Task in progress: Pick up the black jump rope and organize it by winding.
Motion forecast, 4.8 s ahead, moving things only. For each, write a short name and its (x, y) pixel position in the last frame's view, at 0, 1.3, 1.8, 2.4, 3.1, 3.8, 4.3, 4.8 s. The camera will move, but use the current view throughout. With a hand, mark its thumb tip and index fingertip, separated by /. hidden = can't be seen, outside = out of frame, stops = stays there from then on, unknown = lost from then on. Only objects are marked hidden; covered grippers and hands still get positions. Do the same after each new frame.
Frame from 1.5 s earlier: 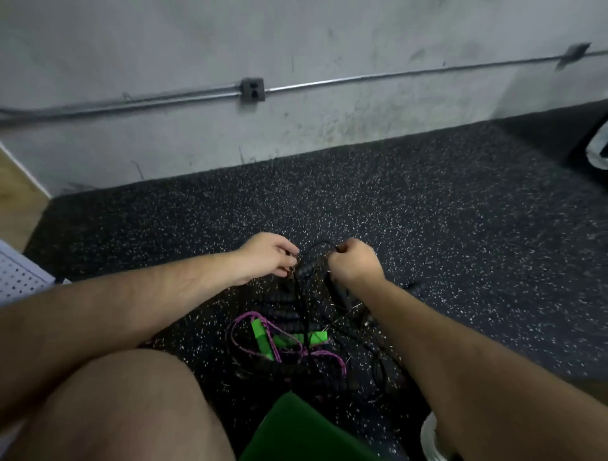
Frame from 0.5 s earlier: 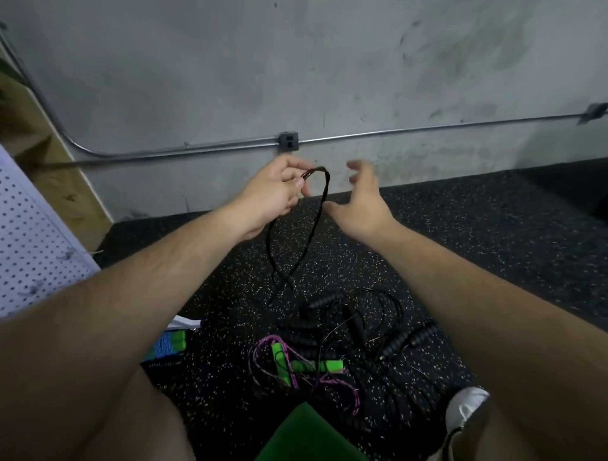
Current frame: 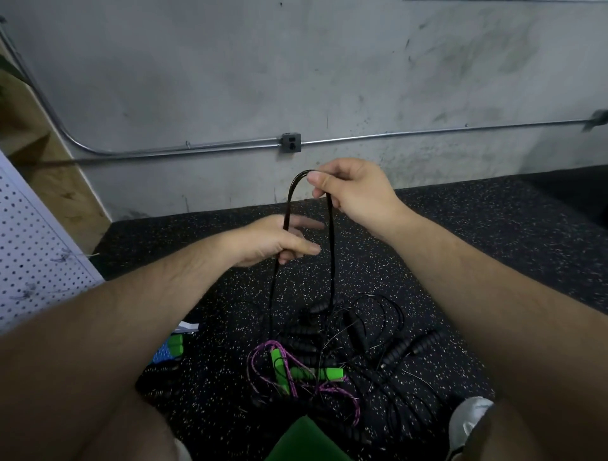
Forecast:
black jump rope: (306, 233) (295, 222) (301, 224) (315, 240) (322, 254) (316, 255) (313, 256) (310, 258)
left hand: (318, 254)/(326, 232) (313, 194)/(322, 203) (310, 207)/(314, 219) (325, 225)/(328, 233) (331, 227)/(330, 229) (303, 208)/(287, 210) (326, 251)/(322, 242) (315, 220)/(312, 224)
right hand: (315, 175)/(314, 180) (300, 241)/(301, 245) (313, 229)/(308, 219) (328, 179)/(324, 171) (328, 171)/(328, 186) (317, 222)/(329, 232) (320, 205)/(329, 217) (298, 251)/(320, 225)

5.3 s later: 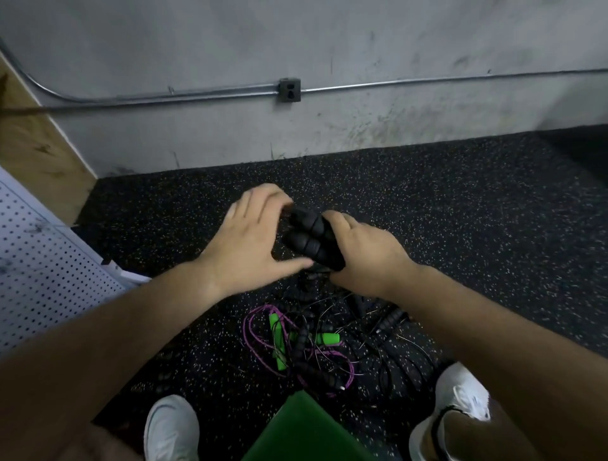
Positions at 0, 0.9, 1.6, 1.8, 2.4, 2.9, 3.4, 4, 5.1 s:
black jump rope: (315, 242) (313, 232) (285, 210) (275, 210) (280, 239) (296, 237) (311, 264) (290, 213) (321, 218)
left hand: (311, 258)/(284, 198) (319, 255)/(323, 191) (295, 222)/(306, 178) (283, 221)/(296, 177) (280, 261)/(307, 219) (295, 258)/(302, 197) (307, 282)/(324, 234) (287, 229)/(286, 177) (318, 240)/(307, 181)
right hand: (331, 271)/(324, 216) (316, 247)/(327, 199) (211, 278)/(218, 270) (229, 269)/(232, 283) (304, 241)/(325, 252) (317, 240)/(324, 236) (336, 220)/(327, 221) (300, 255)/(308, 274) (326, 239)/(326, 255)

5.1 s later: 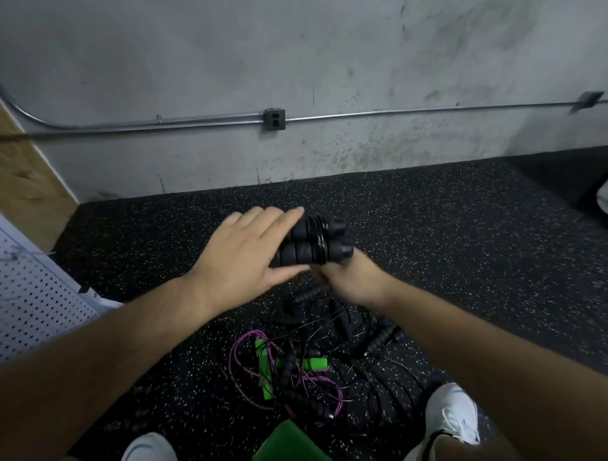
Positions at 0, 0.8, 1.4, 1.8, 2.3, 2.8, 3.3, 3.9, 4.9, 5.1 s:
black jump rope: (304, 242) (299, 279) (309, 243) (285, 243) (332, 268) (297, 243) (315, 281) (312, 245) (332, 268) (305, 262)
left hand: (301, 264)/(290, 207) (297, 298)/(299, 251) (301, 264)/(296, 214) (280, 264)/(287, 215) (321, 298)/(330, 244) (288, 264)/(287, 213) (298, 293)/(314, 247) (301, 271)/(300, 214) (317, 300)/(317, 246) (291, 286)/(297, 229)
right hand: (309, 263)/(309, 278) (326, 230)/(321, 235) (309, 269)/(309, 289) (302, 276)/(312, 292) (336, 246)/(340, 245) (288, 291)/(295, 310) (326, 235)/(325, 244) (303, 276)/(301, 298) (337, 273)/(343, 280) (278, 309)/(285, 325)

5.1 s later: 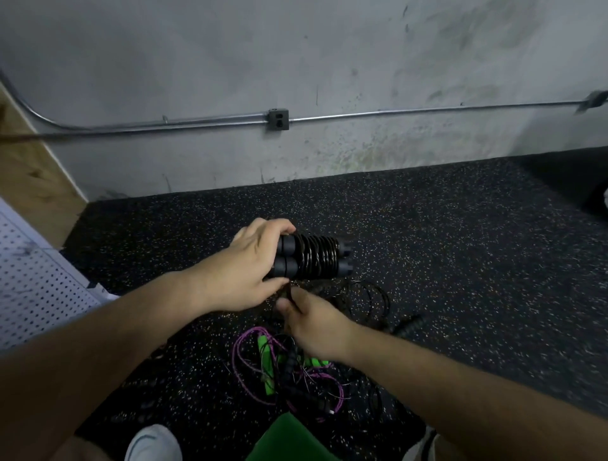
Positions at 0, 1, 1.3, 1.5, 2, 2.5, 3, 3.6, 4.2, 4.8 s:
black jump rope: (304, 258) (336, 225) (296, 203) (282, 189) (291, 192) (293, 197) (300, 198) (306, 197) (301, 206) (302, 219)
left hand: (290, 280)/(297, 225) (318, 268)/(321, 212) (285, 209)/(295, 213) (268, 197)/(285, 198) (279, 207)/(296, 195) (278, 209)/(297, 203) (284, 210)/(301, 201) (303, 219)/(305, 197) (304, 245)/(302, 209) (302, 248)/(296, 208)
right hand: (278, 303)/(284, 318) (330, 235)/(330, 243) (311, 221)/(303, 231) (296, 225)/(302, 208) (321, 205)/(336, 161) (311, 230)/(301, 212) (328, 225)/(316, 225) (323, 232)/(316, 224) (312, 235)/(290, 212) (301, 227)/(298, 231)

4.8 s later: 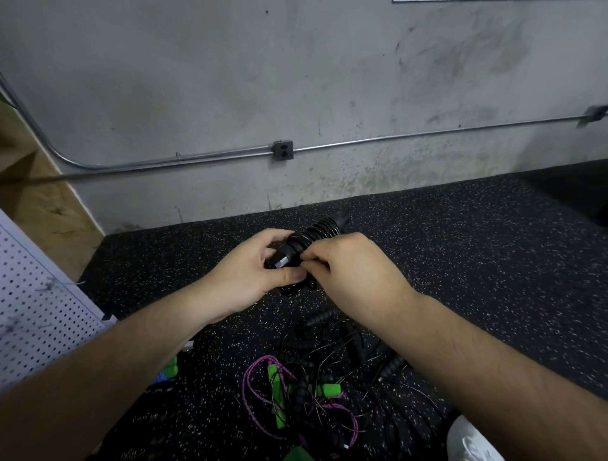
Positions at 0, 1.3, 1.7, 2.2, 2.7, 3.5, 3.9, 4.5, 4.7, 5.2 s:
black jump rope: (304, 249) (314, 274) (329, 275) (323, 275) (323, 272) (295, 227) (267, 238) (167, 302) (146, 340) (145, 400)
left hand: (304, 277)/(298, 238) (316, 282)/(299, 271) (317, 260)/(307, 268) (317, 255)/(325, 271) (316, 264)/(326, 262) (275, 256)/(278, 226) (232, 259)/(244, 202) (141, 326)/(151, 285) (129, 359)/(133, 322) (120, 417)/(127, 379)
right hand: (302, 257)/(301, 261) (324, 248)/(324, 246) (327, 234)/(331, 236) (323, 236)/(330, 244) (327, 227)/(333, 233) (277, 240)/(302, 222) (267, 274)/(272, 225) (174, 313)/(172, 304) (156, 347)/(156, 343) (152, 405)/(150, 395)

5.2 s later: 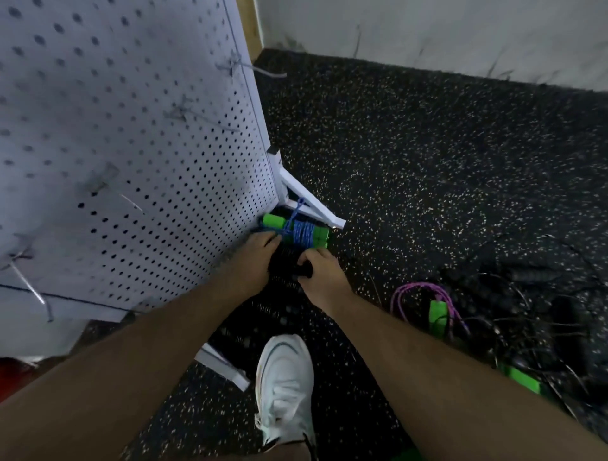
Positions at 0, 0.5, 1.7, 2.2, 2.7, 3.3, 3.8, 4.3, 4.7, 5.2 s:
left hand: (265, 270)/(277, 234) (355, 282)/(362, 249) (522, 347)/(560, 321) unknown
right hand: (300, 278)/(299, 266) (367, 277)/(364, 261) (558, 344)/(541, 347) unknown

